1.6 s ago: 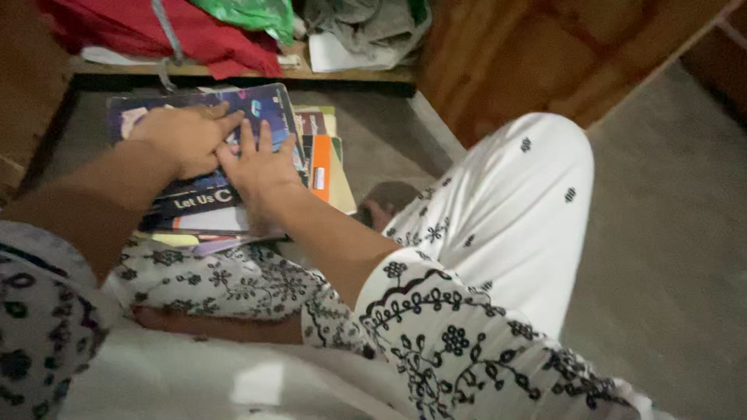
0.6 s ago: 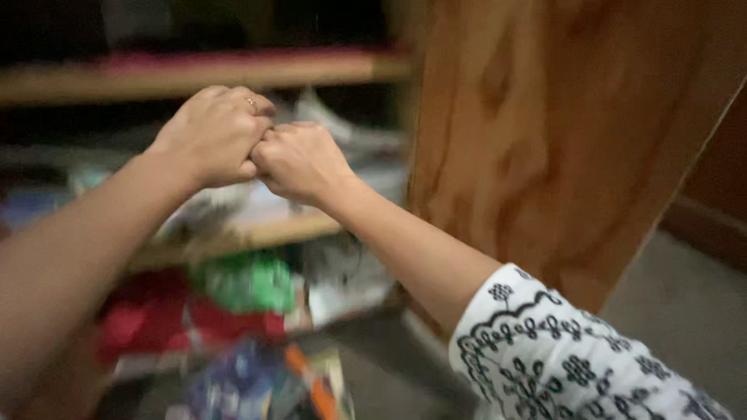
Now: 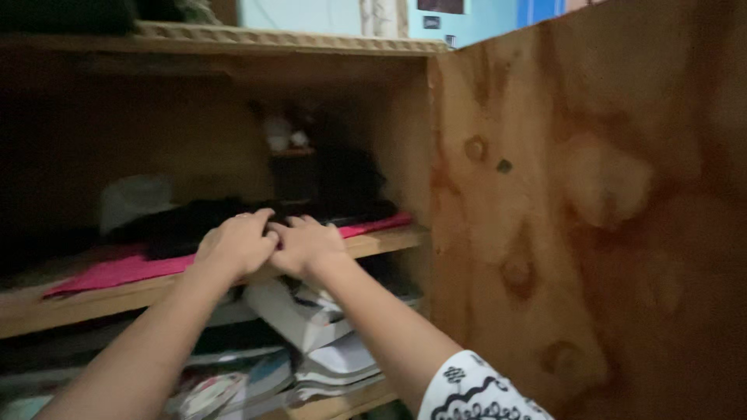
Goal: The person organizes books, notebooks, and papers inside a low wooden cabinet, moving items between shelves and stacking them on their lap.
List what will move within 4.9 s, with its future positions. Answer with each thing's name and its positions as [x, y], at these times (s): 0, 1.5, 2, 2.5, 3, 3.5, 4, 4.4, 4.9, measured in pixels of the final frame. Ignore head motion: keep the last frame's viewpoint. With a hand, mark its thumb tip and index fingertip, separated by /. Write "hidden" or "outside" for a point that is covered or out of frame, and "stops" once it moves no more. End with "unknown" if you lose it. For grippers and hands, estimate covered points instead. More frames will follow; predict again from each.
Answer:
teal and black spiral notebook: hidden hidden [119, 343] [128, 355] [112, 359] [96, 358] [96, 361] [82, 408] outside
left hand: [273, 236]/[264, 213] [240, 357]/[236, 296] outside/[78, 375] [151, 409]/[131, 354] outside/[107, 405] [92, 407]/[85, 392] [120, 417]/[103, 408] outside outside
right hand: [268, 250]/[271, 226] [246, 320]/[246, 280] outside/[125, 364] [163, 399]/[153, 345] [157, 414]/[155, 379] [145, 371]/[139, 365] [144, 365]/[144, 368] outside outside

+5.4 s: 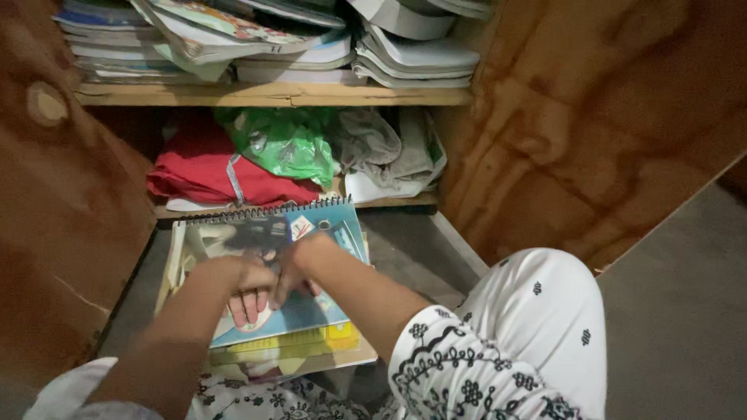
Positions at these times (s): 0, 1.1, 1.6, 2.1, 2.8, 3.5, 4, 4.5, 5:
teal and black spiral notebook: [268, 274] [299, 247] stops
green spiral notebook: [461, 5] [461, 5] [461, 5] [461, 5] [461, 5] [461, 5] [461, 5] [431, 8] [429, 10]
dark teal book: outside outside [287, 5] [294, 34] [295, 38] [299, 36] [273, 22] stops
left hand: [275, 295]/[262, 307] [233, 90]/[232, 59] [237, 68]/[235, 59] [214, 59]/[214, 60] [224, 65]/[213, 65] [244, 63]/[241, 56] [301, 36]/outside [334, 13]/outside [359, 23]/outside
right hand: [281, 312]/[309, 295] [243, 93]/[247, 52] [259, 85]/[255, 80] [244, 56]/[242, 60] [241, 59]/[238, 65] [254, 66]/[256, 68] [352, 32]/outside [360, 9]/[367, 13] [355, 33]/outside

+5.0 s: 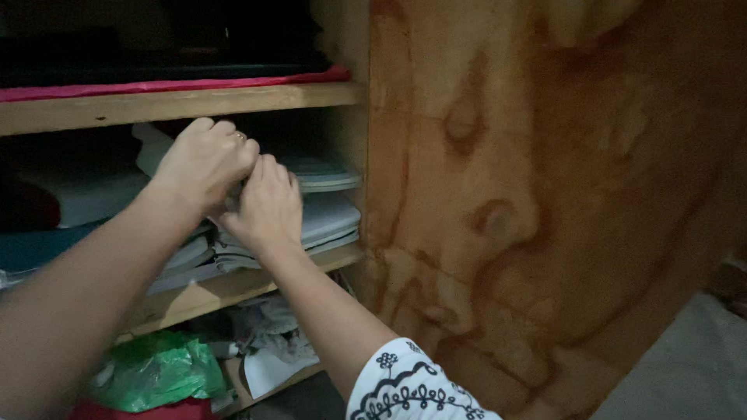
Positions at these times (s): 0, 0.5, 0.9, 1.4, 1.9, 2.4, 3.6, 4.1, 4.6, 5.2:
green spiral notebook: [298, 169] [301, 181] [308, 198] [241, 229] outside outside outside stops
orange Constitution book with thick white book: [154, 149] [154, 149] [154, 149] [154, 149] [154, 149] hidden [238, 170] [236, 169] [241, 178] [239, 289]
left hand: [222, 190]/[235, 163] [237, 209]/[244, 180] [251, 236]/[255, 210] [107, 277]/[143, 211] outside outside [215, 194]/[215, 159] [213, 212]/[215, 171] [230, 235]/[238, 187] [141, 323]/[146, 275]
right hand: [217, 207]/[249, 162] [243, 208]/[258, 188] [257, 234]/[267, 213] [173, 235]/[170, 229] outside outside [220, 209]/[231, 155] [220, 219]/[231, 168] [236, 252]/[252, 187] [209, 347]/[168, 279]

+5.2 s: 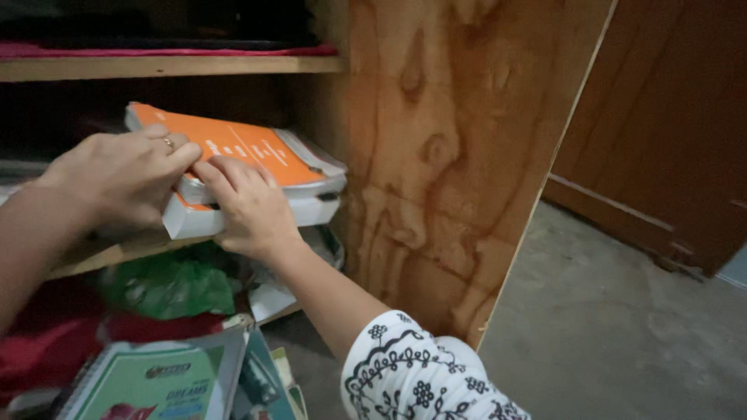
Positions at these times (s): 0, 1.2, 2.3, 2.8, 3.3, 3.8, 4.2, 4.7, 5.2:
orange Constitution book with thick white book: [239, 163] outside [244, 265] stops
stack of white notebooks: [297, 167] [297, 167] [293, 140] [278, 146] [279, 150] [282, 152] [281, 151] [294, 151] [294, 150]
left hand: [170, 201]/[174, 167] [189, 333]/[187, 304] [256, 175]/[267, 116] [259, 191]/[253, 167] [259, 189]/[254, 167] [262, 185]/[257, 167] [266, 189]/[260, 159] [278, 176]/[268, 148] [262, 182]/[258, 152]
right hand: [217, 222]/[192, 160] [202, 338]/[200, 317] [256, 199]/[266, 173] [251, 190]/[261, 158] [251, 194]/[265, 159] [254, 193]/[267, 162] [254, 193]/[267, 162] [268, 177]/[276, 156] [270, 178]/[278, 158]

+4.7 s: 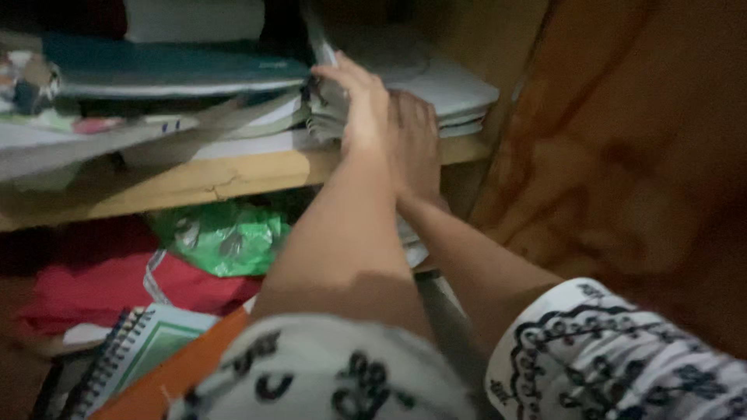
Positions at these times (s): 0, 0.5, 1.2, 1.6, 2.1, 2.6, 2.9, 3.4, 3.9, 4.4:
colorful illustrated notebook: [76, 134] [76, 134] [76, 134] [76, 134] [76, 134] [76, 134] [76, 134] [76, 134] [76, 134] outside
stack of white notebooks: [403, 84] [405, 84] [401, 80] [398, 81] [396, 75] [399, 80] [396, 80] [401, 72] [398, 58] [407, 72]
left hand: [372, 121]/[364, 76] [350, 128]/[350, 81] [352, 131]/[358, 83] [364, 140]/[356, 80] [353, 147]/[359, 76] [339, 141]/[360, 74] [348, 132]/[356, 75] [365, 133]/[361, 72] [335, 154]/[348, 105] [123, 117]/[71, 85]
right hand: [366, 125]/[381, 91] [367, 126]/[382, 94] [355, 135]/[380, 93] [354, 135]/[382, 91] [350, 139]/[381, 89] [355, 134]/[383, 87] [352, 137]/[381, 92] [362, 130]/[385, 86] [352, 160]/[365, 105] [114, 164]/[79, 68]

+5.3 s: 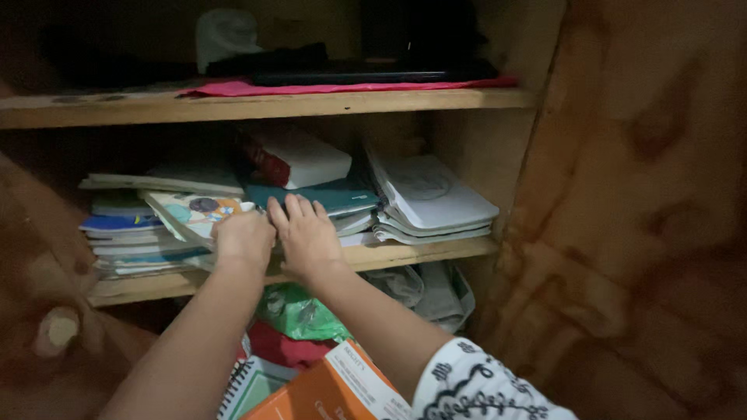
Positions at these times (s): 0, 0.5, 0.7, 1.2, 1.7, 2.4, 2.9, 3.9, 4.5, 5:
colorful illustrated notebook: [204, 216] [185, 244] [182, 260] [224, 280] [234, 286] [248, 312] [193, 223] outside outside outside
grey, black and orange exam booklet: [163, 177] [163, 177] [163, 177] [163, 177] [142, 203] [164, 241] [214, 249] outside outside outside
dark teal book: [313, 198] [305, 201] [299, 206] [301, 198] [301, 198] [314, 188] [303, 220] stops
small torn paper scrap: hidden hidden hidden hidden hidden hidden hidden hidden [249, 352] [277, 332]
left hand: [257, 244]/[256, 242] [268, 261]/[267, 249] [275, 279]/[273, 258] [262, 333]/[252, 307] [178, 194]/[187, 215] [212, 233]/[224, 242] [263, 254]/[264, 260] [258, 341]/[256, 318] [220, 324]/[250, 320] [256, 337]/[253, 326]
right hand: [287, 258]/[274, 197] [299, 249]/[281, 193] [311, 275]/[279, 215] [292, 300]/[287, 290] [226, 268]/[209, 233] [287, 218]/[271, 186] [300, 262]/[300, 270] [339, 402]/[351, 390] [258, 336]/[249, 324] [295, 331]/[277, 324]

